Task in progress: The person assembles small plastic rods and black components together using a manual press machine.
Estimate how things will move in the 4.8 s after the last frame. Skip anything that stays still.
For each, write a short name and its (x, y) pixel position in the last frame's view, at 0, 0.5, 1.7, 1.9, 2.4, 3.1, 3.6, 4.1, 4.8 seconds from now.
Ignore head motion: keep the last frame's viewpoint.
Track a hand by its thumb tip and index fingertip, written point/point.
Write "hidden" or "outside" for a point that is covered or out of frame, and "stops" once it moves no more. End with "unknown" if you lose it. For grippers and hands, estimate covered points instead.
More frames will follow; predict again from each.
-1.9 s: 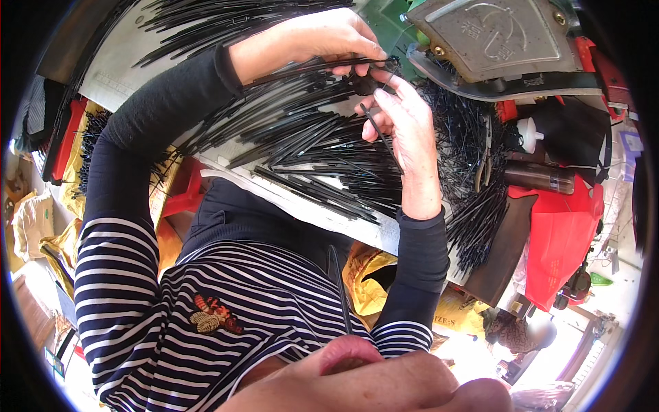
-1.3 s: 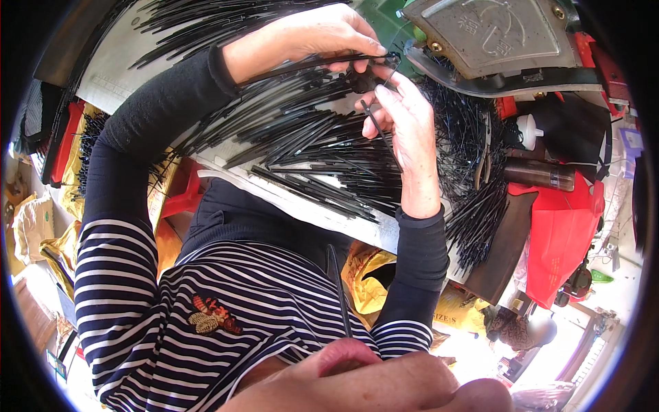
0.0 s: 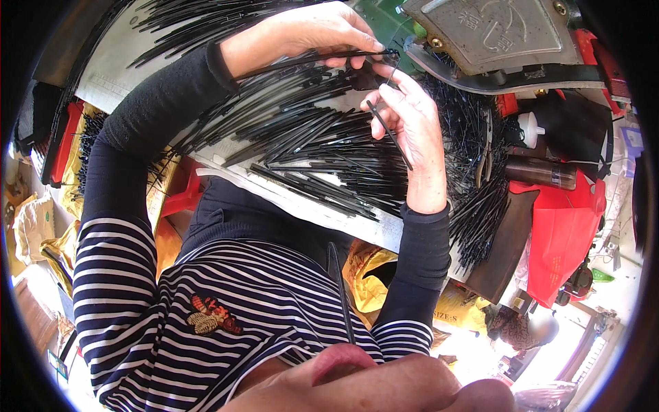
long black umbrella rib: (314, 57) (315, 55) (326, 81) (344, 77) (384, 54) (394, 49) (407, 56) (396, 84) (366, 134)
short black channel rod: (389, 134) (388, 135) (363, 89) (377, 88) (397, 67) (406, 61) (419, 67) (402, 96) (365, 153)
left hand: (382, 47)/(370, 58) (382, 48)/(371, 57) (369, 81)/(351, 86) (369, 84)/(345, 89) (375, 42)/(350, 56) (373, 34)/(359, 44) (384, 36)/(368, 47) (362, 18)/(340, 38) (329, 43)/(328, 39)
right hand: (387, 86)/(376, 71) (386, 89)/(374, 72) (375, 99)/(370, 91) (398, 91)/(386, 80) (434, 85)/(423, 76) (438, 81)/(427, 73) (449, 87)/(440, 77) (399, 102)/(398, 94) (364, 113)/(361, 95)

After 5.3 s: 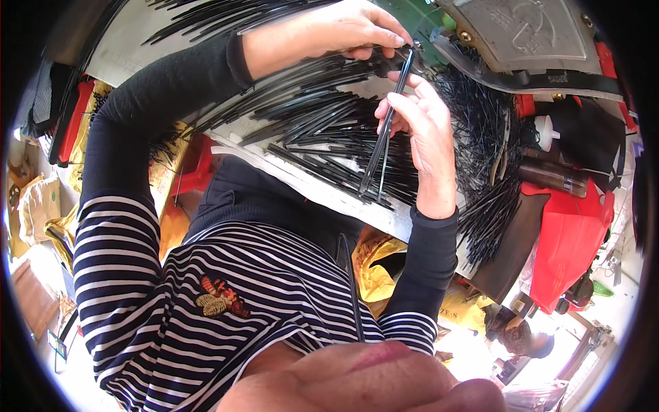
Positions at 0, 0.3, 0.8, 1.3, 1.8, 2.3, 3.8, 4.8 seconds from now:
long black umbrella rib: (388, 122) (389, 119) (391, 110) (391, 109) (396, 108) (387, 106) (393, 101) hidden
short black channel rod: (383, 142) (384, 139) (384, 130) (384, 129) (403, 122) (407, 117) hidden hidden
thin black rod with tip: (329, 67) (332, 64) (340, 61) (342, 61) (344, 60) (347, 76) hidden hidden
left hand: (401, 40)/(405, 46) (408, 42)/(410, 48) (421, 37)/(420, 43) (418, 35)/(414, 40) (419, 33)/(400, 48) (420, 40)/(398, 62) (377, 19)/(377, 26) (402, 113)/(398, 99)
right hand: (395, 94)/(390, 78) (396, 92)/(391, 76) (403, 82)/(397, 65) (405, 79)/(397, 64) (413, 73)/(408, 68) (414, 65)/(409, 61) (398, 74)/(378, 72) (491, 188)/(497, 184)

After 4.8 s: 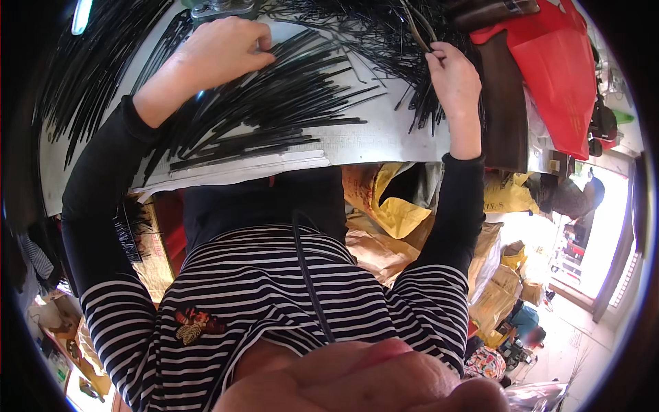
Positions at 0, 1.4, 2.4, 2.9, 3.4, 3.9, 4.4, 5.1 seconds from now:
short black channel rod: hidden (233, 49) (225, 56) (208, 35) (210, 29) (207, 20) (198, 19) (224, 15)
thin hooked wire: hidden (325, 49) (276, 23) (258, 17) (254, 19) (249, 9) (245, 4) (278, 0)
left hand: (267, 52)/(258, 44) (243, 38)/(242, 50) (239, 46)/(242, 51) (220, 18)/(224, 41) (220, 11)/(232, 28) (221, 1)/(230, 20) outside/(220, 18) outside/(240, 17)
right hand: (432, 56)/(437, 48) (331, 53)/(330, 51) (279, 26)/(277, 28) (274, 20)/(270, 17) (264, 24)/(258, 23) (256, 13)/(252, 12) (252, 9)/(247, 9) outside

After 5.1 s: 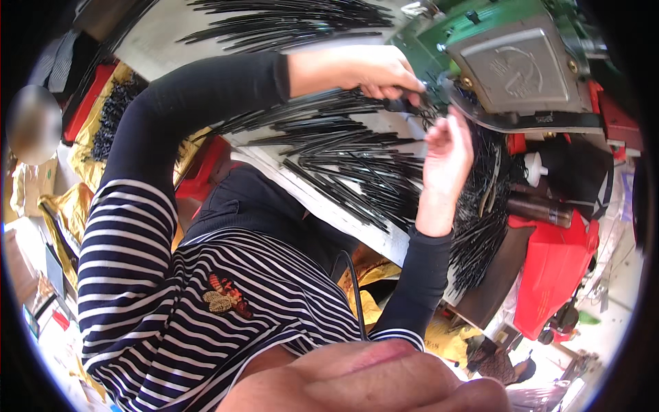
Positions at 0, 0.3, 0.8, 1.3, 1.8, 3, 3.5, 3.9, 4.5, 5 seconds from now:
short black channel rod: (407, 93) (426, 112) (435, 149) (414, 153) (395, 135) (404, 148) (391, 102) (411, 103) (433, 88) (434, 85)
thin hooked wire: (437, 113) hidden hidden hidden (418, 96) (412, 96) hidden hidden hidden hidden
long black umbrella rib: hidden hidden (313, 21) (316, 55) (350, 75) (346, 74) (346, 93) (380, 87) (419, 73) (420, 69)
left hand: (424, 91)/(412, 104) (425, 120)/(406, 124) (356, 25)/(348, 18) (380, 53)/(382, 54) (403, 72)/(404, 74) (411, 75)/(399, 82) (404, 94)/(390, 96) (401, 96)/(382, 97) (412, 60)/(396, 70) (414, 60)/(396, 69)
right hand: (454, 120)/(451, 108) (457, 118)/(445, 106) (458, 117)/(449, 108) (423, 108)/(413, 99) (409, 109)/(399, 98) (411, 102)/(397, 93) (401, 111)/(391, 108) (436, 107)/(422, 96) (457, 108)/(448, 97) (454, 107)/(446, 98)

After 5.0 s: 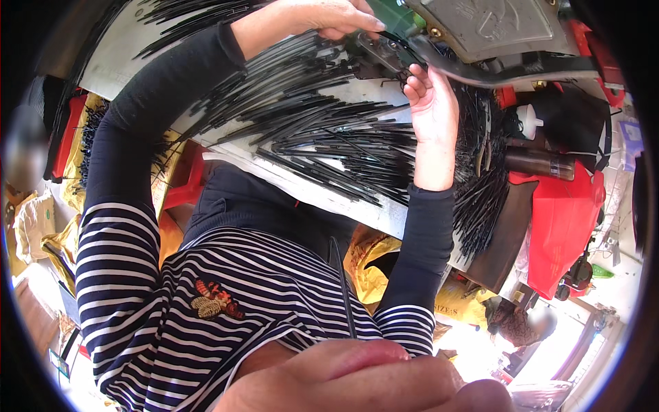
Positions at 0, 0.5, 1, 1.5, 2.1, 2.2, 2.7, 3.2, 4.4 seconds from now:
short black channel rod: (410, 51) (391, 94) (389, 127) (377, 140) (365, 141) (364, 140) (368, 134) (362, 132) (386, 117)
long black umbrella rib: (393, 37) (384, 79) (388, 106) (379, 118) (369, 120) (368, 120) (375, 114) (370, 114) (365, 111)
thin black rod with tip: hidden hidden hidden (270, 43) (308, 64) (308, 64) (322, 76) (322, 74) (327, 103)
left hand: (384, 28)/(366, 40) (368, 47)/(351, 58) (341, 22)/(335, 17) (338, 24)/(332, 25) (377, 47)/(380, 47) (378, 47)/(381, 49) (393, 45)/(395, 45) (394, 42)/(389, 48) (401, 54)/(387, 63)
right hand: (435, 72)/(426, 64) (395, 82)/(401, 71) (387, 99)/(384, 85) (377, 102)/(371, 86) (371, 102)/(366, 86) (372, 100)/(366, 84) (383, 91)/(375, 76) (384, 86)/(375, 75) (393, 67)/(387, 71)

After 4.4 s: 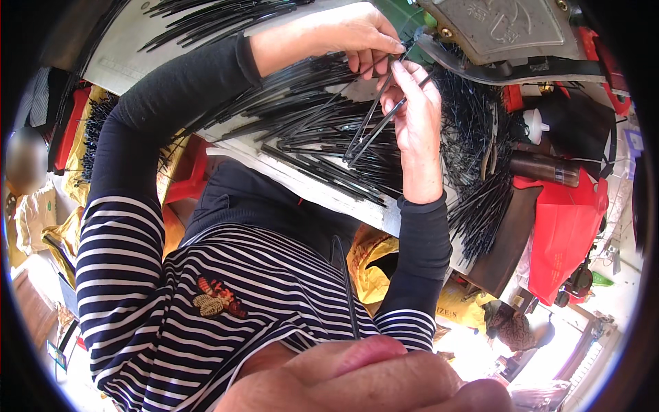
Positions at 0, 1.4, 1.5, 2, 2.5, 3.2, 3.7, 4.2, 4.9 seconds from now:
short black channel rod: (391, 115) (403, 131) (406, 135) hidden hidden hidden hidden hidden hidden
long black umbrella rib: (371, 109) (404, 111) (407, 115) (505, 214) hidden hidden hidden hidden hidden
thin black rod with tip: (332, 100) (395, 157) (395, 163) hidden hidden hidden hidden hidden hidden
short black channel rod: hidden hidden hidden hidden (361, 100) (366, 64) (364, 52) (363, 47) (364, 37)
thin hooked wire: hidden hidden hidden hidden (430, 117) (401, 86) (402, 79) (404, 71) (406, 62)
left hand: (408, 51)/(393, 61) (410, 55)/(383, 65) (409, 60)/(383, 70) (382, 109)/(372, 95) (379, 99)/(373, 92) (386, 59)/(376, 71) (384, 51)/(378, 64) (386, 42)/(381, 56) (390, 35)/(384, 48)
right hand: (400, 65)/(393, 69) (407, 80)/(388, 88) (409, 101)/(393, 98) (516, 194)/(523, 187) (436, 125)/(437, 123) (404, 99)/(400, 95) (405, 91)/(400, 88) (407, 84)/(402, 80) (409, 75)/(404, 73)

